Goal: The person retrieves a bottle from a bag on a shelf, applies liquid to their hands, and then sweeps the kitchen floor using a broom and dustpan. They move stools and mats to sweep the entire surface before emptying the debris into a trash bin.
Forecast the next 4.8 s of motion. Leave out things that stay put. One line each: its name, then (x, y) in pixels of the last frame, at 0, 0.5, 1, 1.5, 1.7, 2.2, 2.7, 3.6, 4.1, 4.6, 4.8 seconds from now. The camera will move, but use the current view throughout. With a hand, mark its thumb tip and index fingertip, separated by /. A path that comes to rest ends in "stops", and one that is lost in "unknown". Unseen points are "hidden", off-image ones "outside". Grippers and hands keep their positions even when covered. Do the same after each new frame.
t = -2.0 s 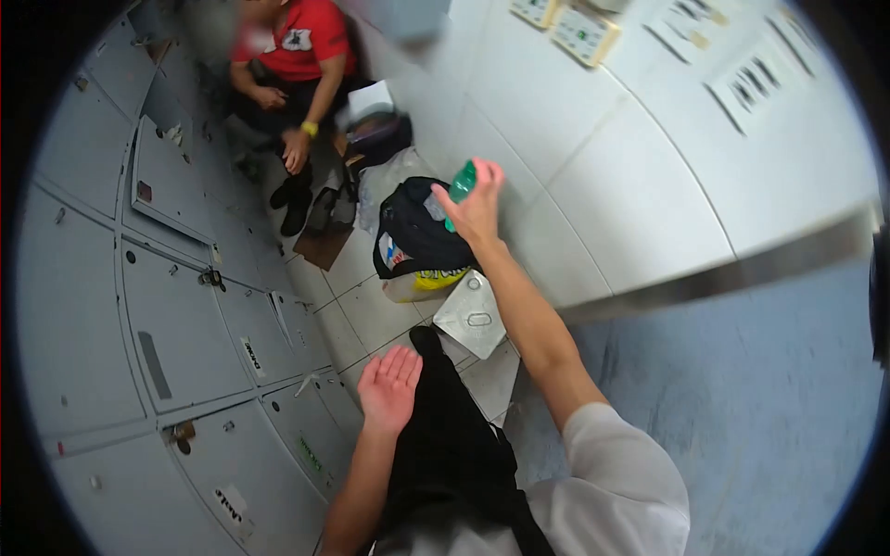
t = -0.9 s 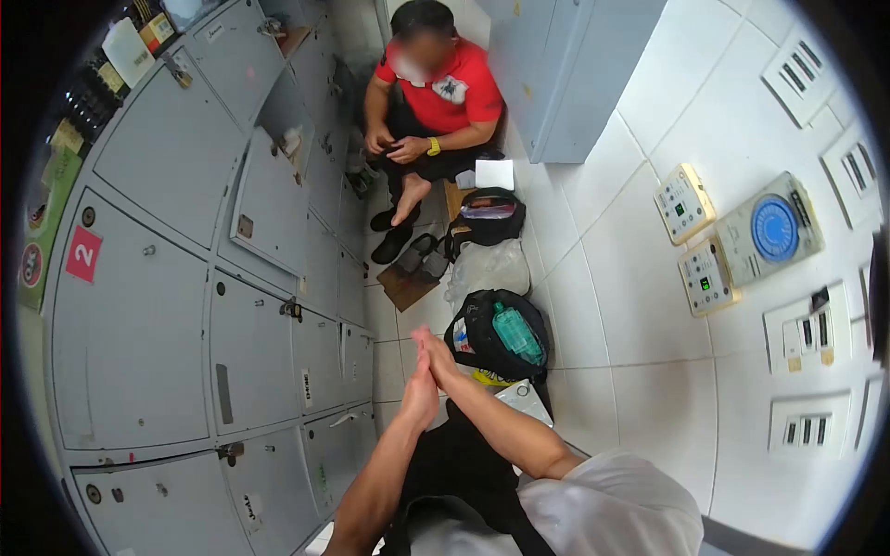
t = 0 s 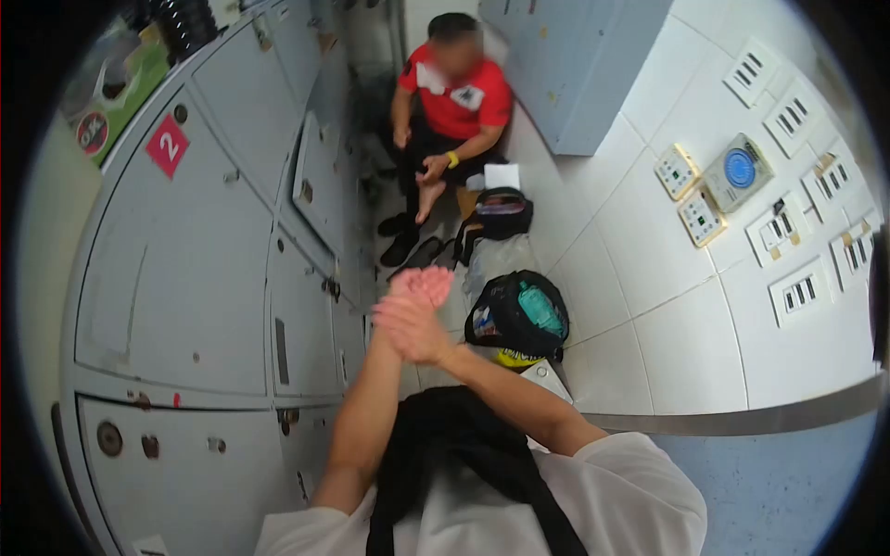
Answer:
black shoulder bag: (516, 314) (516, 314) (516, 314) (533, 315) (534, 312) (532, 295) (534, 300) (440, 171) outside outside hidden
left hand: (425, 274)/(440, 273) (571, 336)/(571, 331) (578, 344)/(586, 333) (512, 290)/(522, 284) (517, 290)/(522, 286) (562, 313)/(566, 307) (534, 282)/(533, 282) (451, 213)/(438, 204) (383, 66)/(340, 81) (407, 43)/(409, 34) outside
right hand: (389, 344)/(383, 331) (487, 286)/(488, 275) (530, 294)/(521, 291) (560, 346)/(565, 340) (564, 346)/(562, 349) (561, 317)/(559, 319) (556, 322)/(563, 318) (503, 56)/(508, 41) outside unknown

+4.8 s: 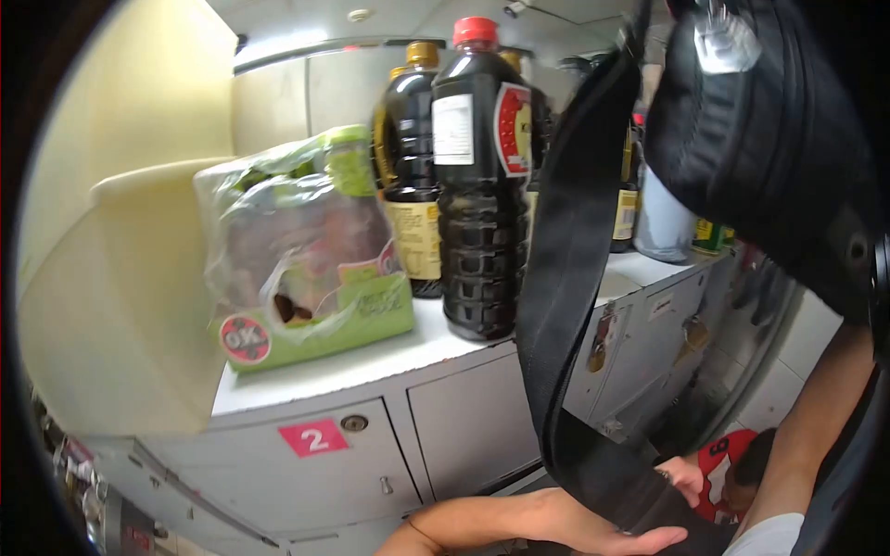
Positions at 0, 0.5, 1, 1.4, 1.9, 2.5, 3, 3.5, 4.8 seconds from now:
black shoulder bag: (765, 139) (505, 29) (269, 61) (293, 66) (301, 61) (323, 58) (303, 68) (343, 64) hidden

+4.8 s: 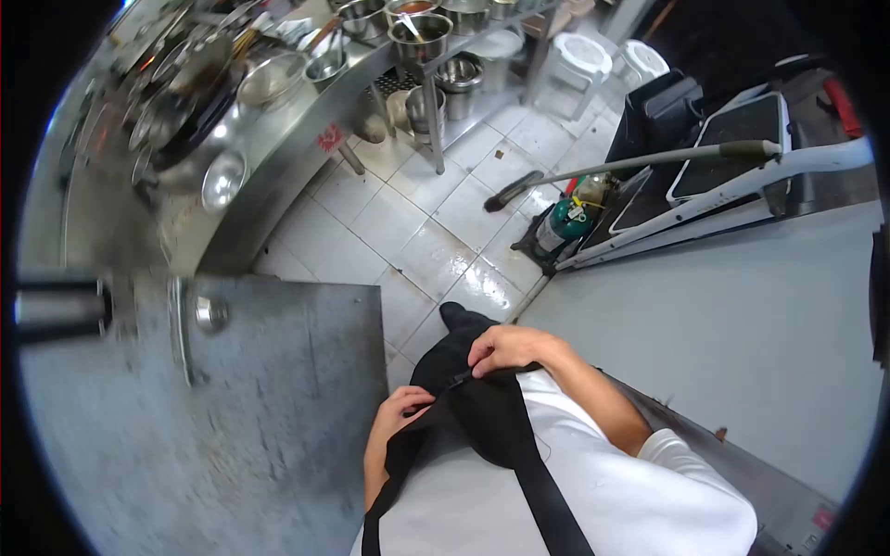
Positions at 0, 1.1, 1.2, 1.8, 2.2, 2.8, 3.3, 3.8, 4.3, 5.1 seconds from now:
gray-green broom with brown bristles: (626, 163) (626, 163) (626, 163) (664, 162) (593, 133) (583, 128) (711, 100) (735, 58) (750, 68) (748, 72)
blue tub of rice: hidden (726, 162) (726, 162) (726, 162) (726, 162) (726, 162) (726, 162) (730, 167) (706, 153) (715, 186)
left hand: (427, 408)/(430, 396) (470, 103)/(472, 103) (480, 101)/(481, 104) (602, 19)/(605, 22) (614, 56)/(615, 61) (641, 59)/(640, 63) (677, 78)/(681, 89) (730, 73)/(724, 68) (750, 76)/(744, 70) (751, 81)/(745, 78)
right hand: (478, 373)/(476, 365) (611, 142)/(618, 168) (606, 147)/(610, 170) (584, 106)/(579, 116) (609, 157)/(604, 173) (585, 142)/(583, 145) (688, 87)/(688, 94) (723, 164)/(720, 175) (683, 104)/(673, 100) (699, 134)/(687, 130)

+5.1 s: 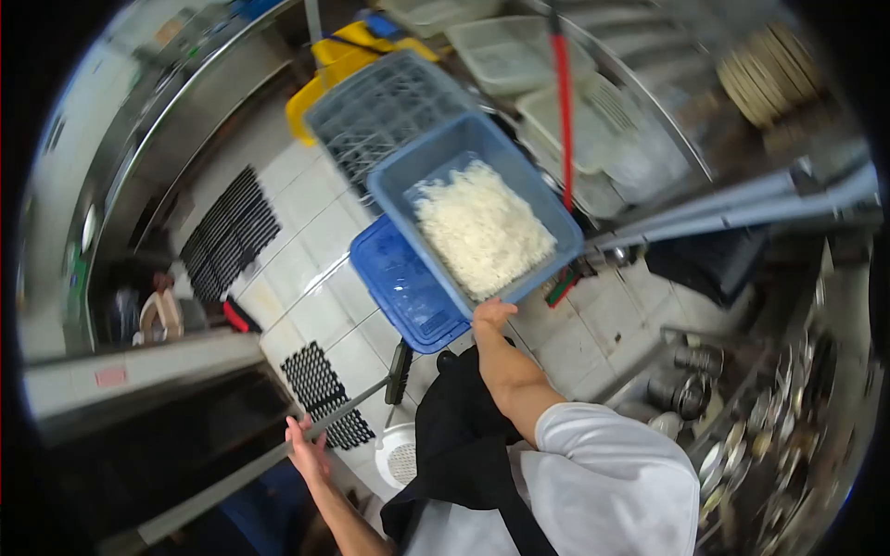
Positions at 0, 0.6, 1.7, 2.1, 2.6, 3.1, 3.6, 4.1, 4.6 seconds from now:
gray-green broom with brown bristles: (303, 438) (237, 438) (393, 393) (566, 475) (730, 460) (864, 370) hidden hidden hidden
left hand: (287, 417)/(300, 423) (229, 413)/(245, 415) (293, 330)/(296, 310) (399, 323)/(407, 296) (533, 358)/(533, 337) (615, 309)/(615, 294) (723, 313)/(714, 291) (727, 283)/(714, 269) (714, 279)/(701, 271)
right hand: (497, 292)/(509, 304) (427, 347)/(437, 349) (352, 363)/(354, 368) (542, 443)/(550, 443) (732, 439)/(734, 445) (871, 350)/(871, 354) unknown

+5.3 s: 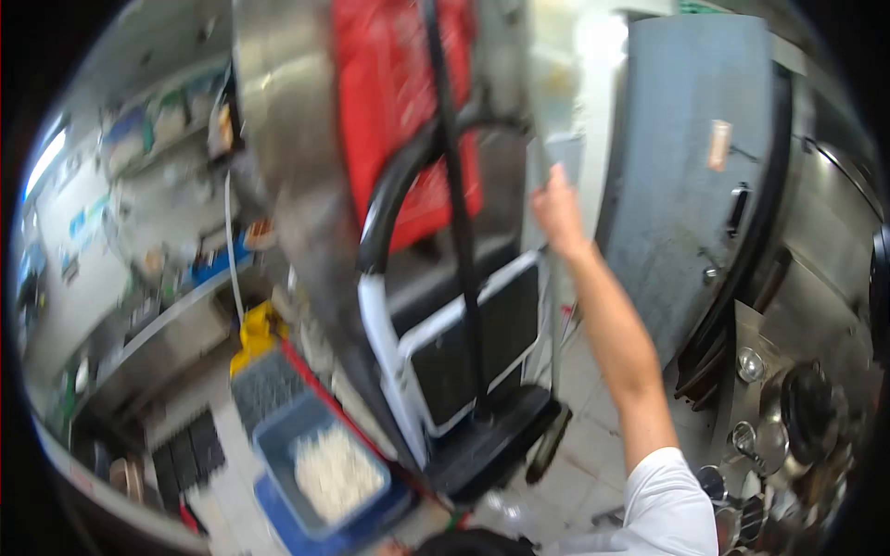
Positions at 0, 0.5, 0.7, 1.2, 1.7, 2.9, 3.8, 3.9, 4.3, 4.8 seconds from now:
gray-green broom with brown bristles: (551, 222) (539, 364) stops
red broom with black bristles: (188, 517) (188, 517) (188, 517) (188, 517) (188, 517) (178, 510) outside outside outside outside
left hand: (408, 545)/(406, 541) outside outside outside outside (140, 479)/(143, 483) (186, 545)/(191, 530) (186, 529)/(188, 515) (204, 522)/(209, 519) (227, 529)/(230, 525)
right hand: (538, 187)/(549, 170) (459, 387)/(477, 365) (321, 537)/(310, 522) outside (237, 519)/(241, 521) outside outside outside outside outside

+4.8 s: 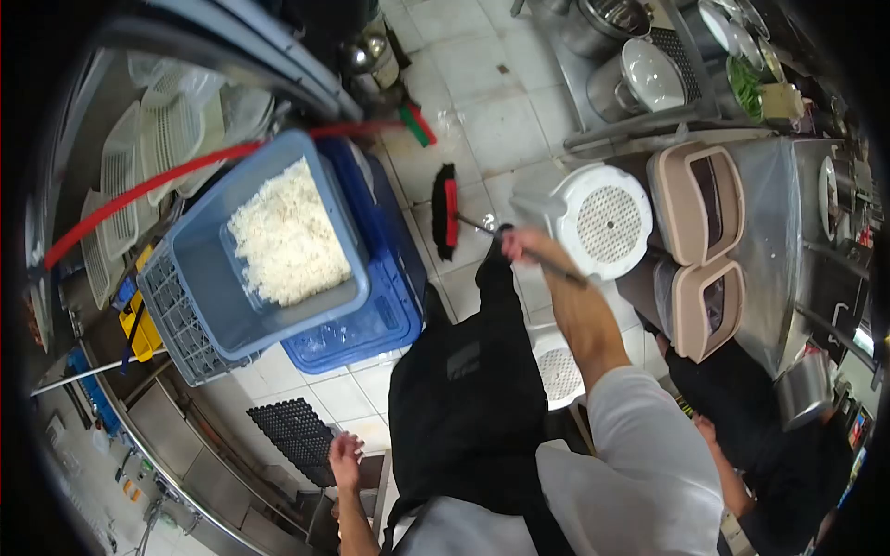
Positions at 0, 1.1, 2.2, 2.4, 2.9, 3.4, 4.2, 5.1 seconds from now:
red broom with black bristles: (489, 232) (514, 118) (497, 39) (495, 25) (528, 82) (479, 76) (507, 228) (483, 307)
left hand: (355, 437)/(351, 429) (342, 251)/(344, 252) (436, 100)/(441, 109) (452, 109)/(459, 120) (410, 96)/(416, 107) (344, 192)/(346, 194) (419, 421)/(423, 413) (542, 245)/(529, 227)
right hand: (499, 228)/(502, 235) (534, 110)/(536, 118) outside outside (548, 14)/(549, 16) (509, 35)/(505, 33) (542, 251)/(539, 237) (532, 383)/(535, 366)

